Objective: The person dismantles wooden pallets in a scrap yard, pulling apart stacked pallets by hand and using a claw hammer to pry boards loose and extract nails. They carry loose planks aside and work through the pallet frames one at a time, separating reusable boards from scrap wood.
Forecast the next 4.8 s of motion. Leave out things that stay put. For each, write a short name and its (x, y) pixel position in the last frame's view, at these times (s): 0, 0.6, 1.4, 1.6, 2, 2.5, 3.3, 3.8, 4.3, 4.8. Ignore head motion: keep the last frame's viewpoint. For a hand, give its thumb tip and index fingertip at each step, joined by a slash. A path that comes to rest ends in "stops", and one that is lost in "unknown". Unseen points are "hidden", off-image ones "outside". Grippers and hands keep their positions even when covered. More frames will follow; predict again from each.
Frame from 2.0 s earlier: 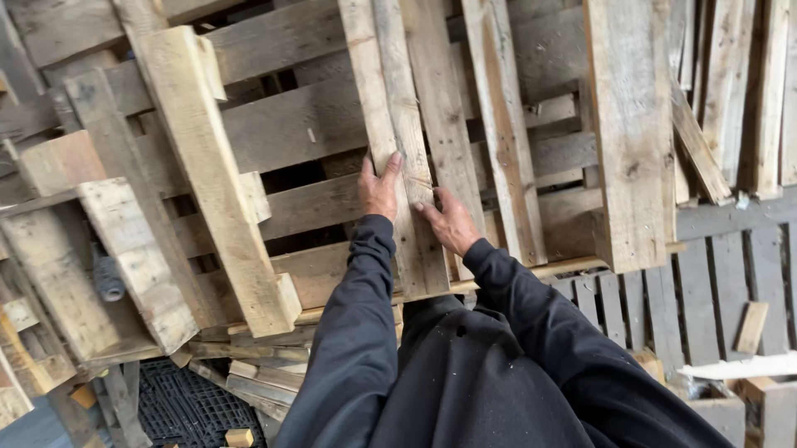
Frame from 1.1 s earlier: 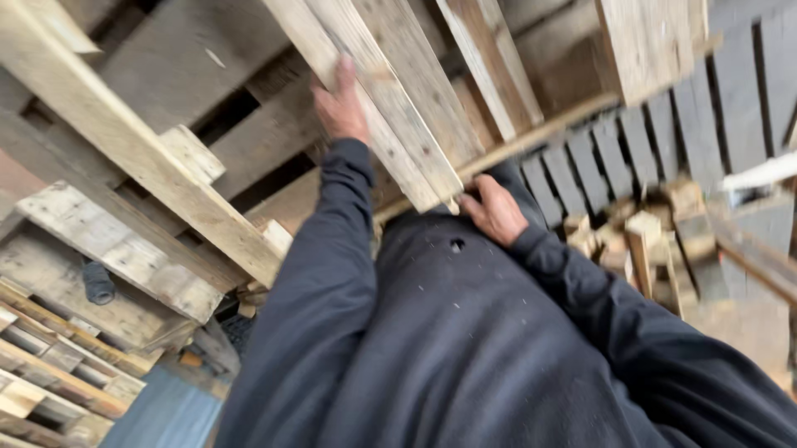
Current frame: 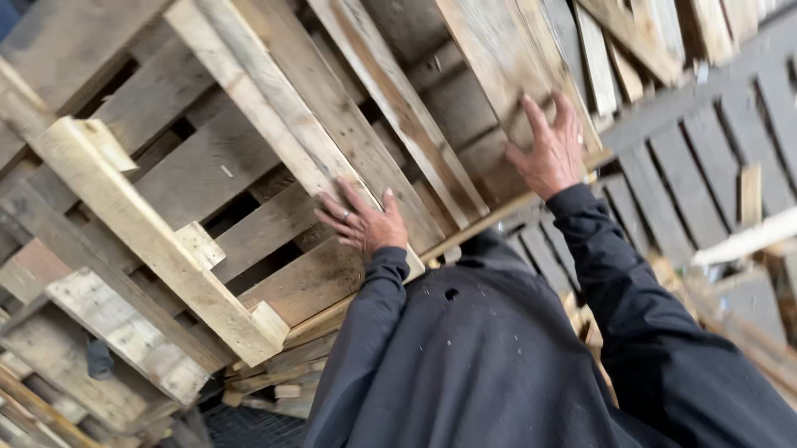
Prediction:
pale grey pallet runner with blocks: (289, 131) (287, 116) (304, 165) (235, 113) stops
left hand: (391, 170)/(319, 151) (377, 175)/(319, 149) (378, 206)/(322, 185) (458, 202)/(449, 173) (727, 263)/(710, 262) outside outside outside outside outside
right hand: (508, 145)/(527, 97) (501, 137)/(519, 86) (533, 349)/(525, 357) (554, 344)/(545, 350) (642, 317)/(632, 315) outside outside outside outside outside/(787, 53)

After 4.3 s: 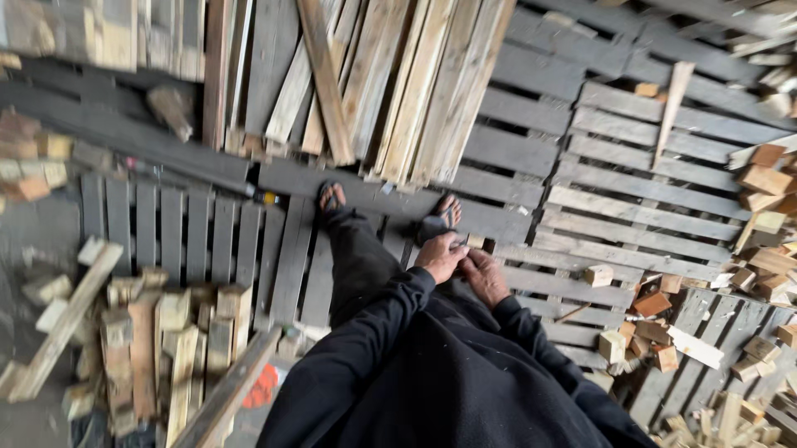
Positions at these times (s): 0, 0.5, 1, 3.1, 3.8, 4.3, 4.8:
pale yellowish plank with knots: hidden hidden hidden (440, 128) outside outside outside
orange-brown plank: hidden hidden hidden (427, 120) outside hidden hidden
left hand: (470, 245)/(464, 237) (388, 212)/(384, 210) (406, 194)/(400, 187) (400, 171)/(405, 177) (242, 220)/(255, 193) (138, 269)/(161, 251) outside/(8, 186)
right hand: (455, 249)/(446, 247) (391, 209)/(390, 213) (417, 161)/(430, 162) (423, 198)/(424, 192) (17, 17)/outside (159, 158)/(157, 152) outside

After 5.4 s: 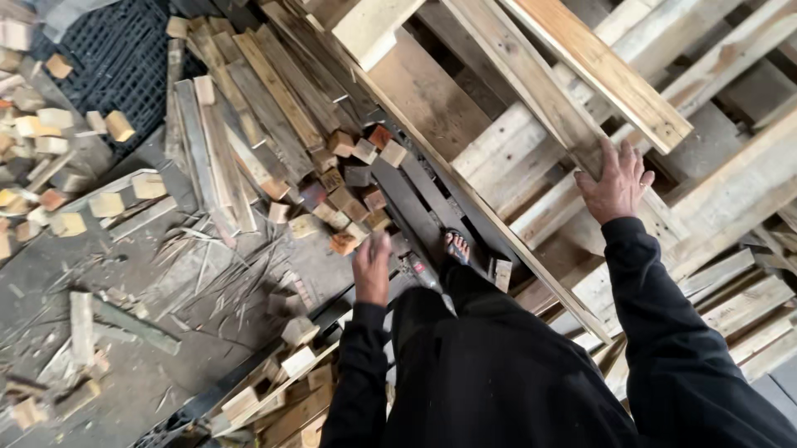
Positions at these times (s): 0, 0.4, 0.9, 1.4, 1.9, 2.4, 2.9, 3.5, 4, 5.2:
pale yellowish plank with knots: (548, 97) (503, 143) (487, 140) (471, 126) (489, 185) (512, 195) (495, 174) (487, 201) (492, 206) (471, 162)
left hand: (387, 234)/(388, 228) (459, 138)/(452, 118) (482, 120)/(478, 97) (478, 81)/(477, 73) (493, 244)/(538, 209) (512, 237)/(567, 205) (501, 220)/(555, 206) (485, 255)/(546, 216) (481, 252)/(537, 218) (506, 222)/(532, 186)
right hand: (571, 172)/(602, 127) (553, 235)/(573, 175) (569, 199)/(587, 194) (602, 216)/(621, 201) (630, 337)/(644, 335) (638, 322)/(637, 321) (630, 332)/(636, 331) (601, 342)/(599, 339) (594, 341)/(595, 338) (628, 264)/(638, 259)

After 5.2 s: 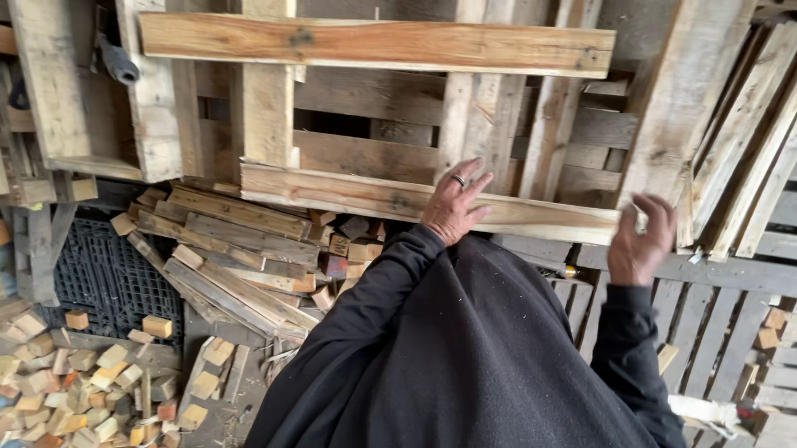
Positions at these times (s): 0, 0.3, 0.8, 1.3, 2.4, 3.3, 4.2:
pale yellowish plank with knots: (430, 203) (422, 194) (405, 196) (406, 194) (277, 179) stops
orange-brown plank: (377, 45) (380, 42) outside outside hidden hidden hidden
handful of nails: hidden hidden hidden hidden (115, 121) (100, 105) (102, 103)
left hand: (493, 209)/(493, 167) (422, 157)/(418, 134) (428, 166)/(425, 163) (434, 171)/(429, 146) (80, 126)/(67, 122) (69, 111)/(74, 96) (87, 92)/(105, 93)
right hand: (623, 189)/(629, 179) (395, 87)/(393, 46) (433, 5)/outside outside (108, 117)/(104, 113) (75, 86)/(73, 88) (64, 88)/(69, 82)

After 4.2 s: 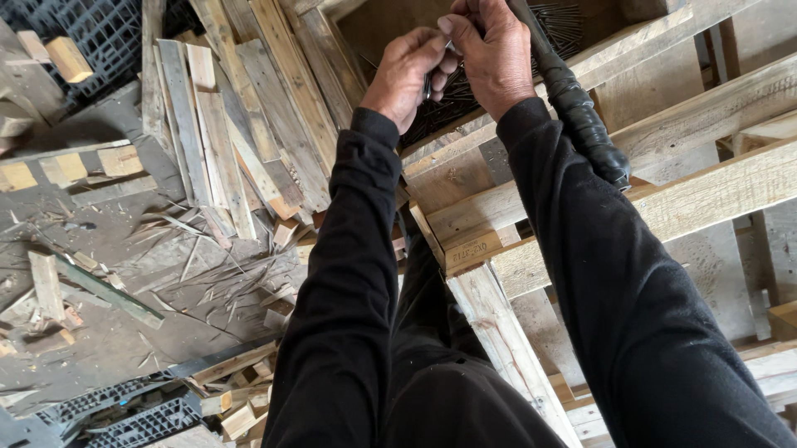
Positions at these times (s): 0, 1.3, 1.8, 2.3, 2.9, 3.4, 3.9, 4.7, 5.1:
pale yellowish plank with knots: (523, 380) (523, 380) (523, 380) (502, 406) outside outside outside stops
claw hammer with black taped handle: (560, 85) outside outside outside outside outside outside outside outside
handful of nails: (438, 62) outside outside outside outside outside outside outside outside
left hand: (442, 34)/(449, 50) outside outside outside outside outside outside outside outside
right hand: (437, 14)/(448, 12) outside outside outside outside outside outside outside outside

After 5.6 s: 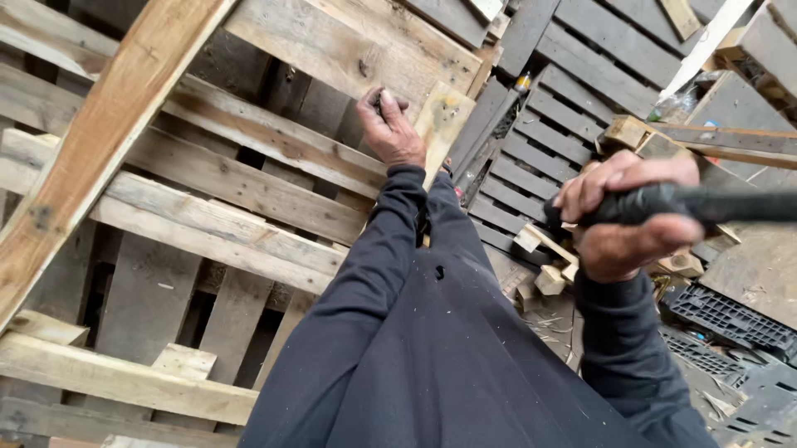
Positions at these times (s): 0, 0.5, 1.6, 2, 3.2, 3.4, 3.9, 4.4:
pale yellowish plank with knots: (438, 137) (438, 137) (438, 137) (438, 137) (309, 242) (301, 251) (293, 262) (289, 264)
claw hammer with black taped handle: (716, 205) (504, 214) (506, 184) (421, 117) (194, 404) (206, 369) (179, 397) (203, 380)
handful of nails: (381, 105) (330, 132) (365, 133) (293, 272) hidden hidden hidden hidden
left hand: (384, 88)/(380, 81) (332, 116)/(334, 114) (379, 108)/(377, 138) (282, 264)/(288, 256) (272, 358)/(279, 353) (268, 359)/(277, 363) (267, 364)/(273, 370) (268, 367)/(272, 368)
right hand: (616, 208)/(581, 188) (513, 243)/(525, 236) (550, 178)/(555, 157) (461, 135)/(463, 121) (196, 415)/(220, 377) (194, 381)/(204, 342) (168, 406)/(180, 367) (186, 396)/(183, 359)

